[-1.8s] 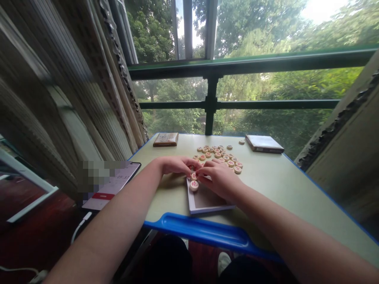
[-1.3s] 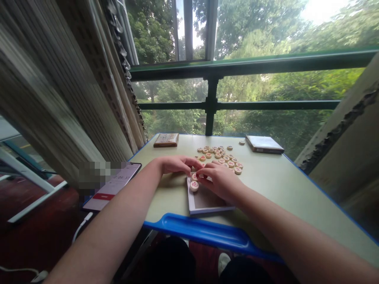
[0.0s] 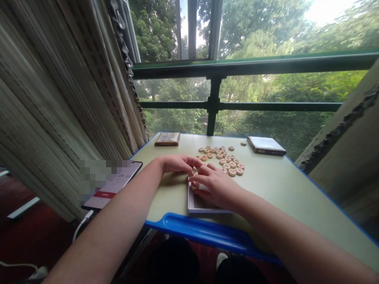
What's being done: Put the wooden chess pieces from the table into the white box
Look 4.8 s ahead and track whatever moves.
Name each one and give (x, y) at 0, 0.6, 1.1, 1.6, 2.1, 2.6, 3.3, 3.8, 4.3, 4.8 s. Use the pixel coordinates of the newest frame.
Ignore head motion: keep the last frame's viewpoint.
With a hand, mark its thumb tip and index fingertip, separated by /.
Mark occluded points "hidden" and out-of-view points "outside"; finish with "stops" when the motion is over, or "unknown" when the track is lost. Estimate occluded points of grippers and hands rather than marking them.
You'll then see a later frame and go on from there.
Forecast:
left hand: (192, 177)/(205, 171) (193, 176)/(204, 172) (193, 177)/(203, 173) (193, 177)/(201, 173) (193, 177)/(202, 172) (195, 177)/(204, 173) (195, 177)/(203, 174) (194, 177)/(203, 172) (196, 177)/(205, 171) (202, 164)/(205, 162)
right hand: (195, 189)/(191, 185) (192, 191)/(191, 185) (193, 189)/(192, 186) (192, 190)/(190, 185) (195, 190)/(193, 187) (196, 193)/(194, 188) (197, 191)/(192, 190) (197, 190)/(194, 191) (225, 160)/(221, 159) (215, 167)/(212, 167)

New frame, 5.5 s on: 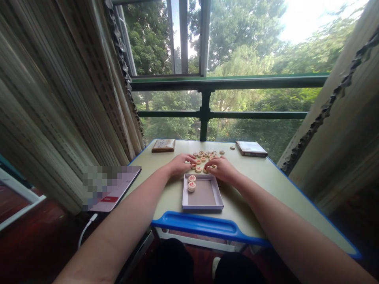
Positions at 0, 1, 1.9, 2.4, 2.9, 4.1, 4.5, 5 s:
round wooden chess piece with red character: (198, 170) (198, 170) (203, 158) (202, 159) (203, 162) (205, 168) (206, 169) hidden
left hand: (193, 166)/(198, 165) (196, 168)/(199, 162) (200, 161)/(199, 157) (201, 162)/(200, 158) (203, 164)/(201, 160) (200, 169)/(198, 165) (193, 162)/(196, 160) (197, 160)/(200, 162)
right hand: (207, 168)/(205, 168) (209, 166)/(207, 168) (207, 163)/(205, 158) (204, 164)/(203, 157) (201, 167)/(201, 158) (206, 168)/(206, 167) (221, 161)/(218, 160) (203, 170)/(200, 167)

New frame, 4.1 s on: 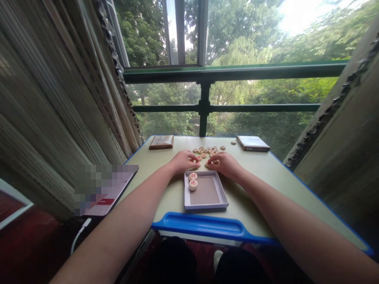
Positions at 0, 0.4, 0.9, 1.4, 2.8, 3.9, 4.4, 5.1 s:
left hand: (201, 166)/(199, 162) (194, 159)/(197, 156) (198, 157)/(201, 159) (198, 158)/(199, 159) (198, 159)/(199, 160) (197, 158)/(199, 159) (200, 160)/(202, 160) (200, 165)/(201, 162)
right hand: (208, 164)/(208, 164) (223, 157)/(219, 156) (205, 167)/(201, 164) (196, 192)/(192, 188) (197, 185)/(192, 179) (196, 184)/(195, 179) (215, 161)/(215, 160) (226, 165)/(220, 163)

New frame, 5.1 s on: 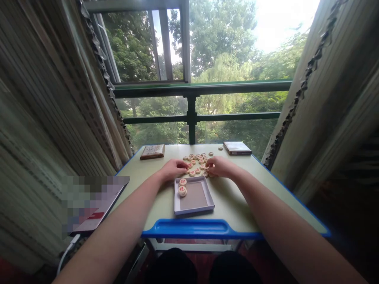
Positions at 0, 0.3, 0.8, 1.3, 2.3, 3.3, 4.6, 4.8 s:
left hand: (188, 171)/(190, 168) (189, 169)/(190, 166) (187, 168)/(189, 166) (186, 169)/(189, 166) (189, 170)/(192, 168) (183, 167)/(191, 167) (181, 165)/(188, 164) (180, 164)/(186, 163)
right hand: (212, 169)/(207, 168) (221, 167)/(217, 165) (211, 168)/(210, 167) (207, 168)/(209, 167) (210, 161)/(211, 163) (200, 167)/(197, 168) (199, 166)/(199, 164) (200, 165)/(200, 165)

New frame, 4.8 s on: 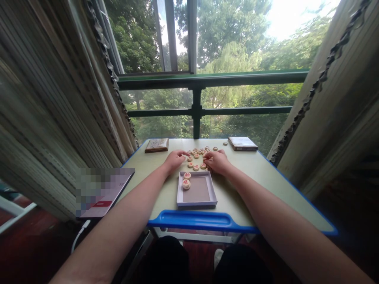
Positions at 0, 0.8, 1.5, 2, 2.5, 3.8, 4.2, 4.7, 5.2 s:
round wooden chess piece with red character: (205, 159) (197, 156) (199, 157) (189, 177) (190, 193) (187, 192) stops
left hand: (184, 158)/(190, 156) (198, 161)/(197, 156) (196, 160)/(197, 156) (184, 163)/(189, 164) (172, 176)/(177, 173) (182, 184)/(183, 174) (182, 182)/(183, 173) (183, 181)/(183, 173) (181, 175)/(183, 173)
right hand: (204, 159)/(204, 159) (198, 158)/(196, 156) (198, 160)/(197, 156) (191, 181)/(191, 176) (192, 198)/(192, 190) (188, 195)/(191, 192) (190, 192)/(191, 192) (191, 185)/(195, 185) (195, 177)/(192, 178)

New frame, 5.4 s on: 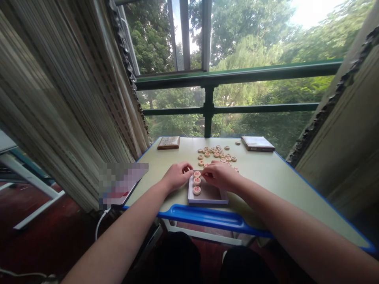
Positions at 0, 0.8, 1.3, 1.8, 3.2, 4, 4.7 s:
round wooden chess piece with red character: hidden (214, 164) (214, 164) (214, 164) (214, 163) (206, 161) (204, 160)
left hand: (193, 171)/(193, 171) (191, 168)/(191, 171) (189, 168)/(189, 172) (188, 168)/(189, 171) (186, 166)/(189, 168) (198, 161)/(197, 158) (204, 164)/(203, 158)
right hand: (205, 175)/(203, 177) (225, 159)/(223, 160) (217, 163)/(215, 164) (213, 163)/(211, 163) (213, 161)/(214, 161) (206, 160)/(206, 159) (206, 164)/(205, 159)

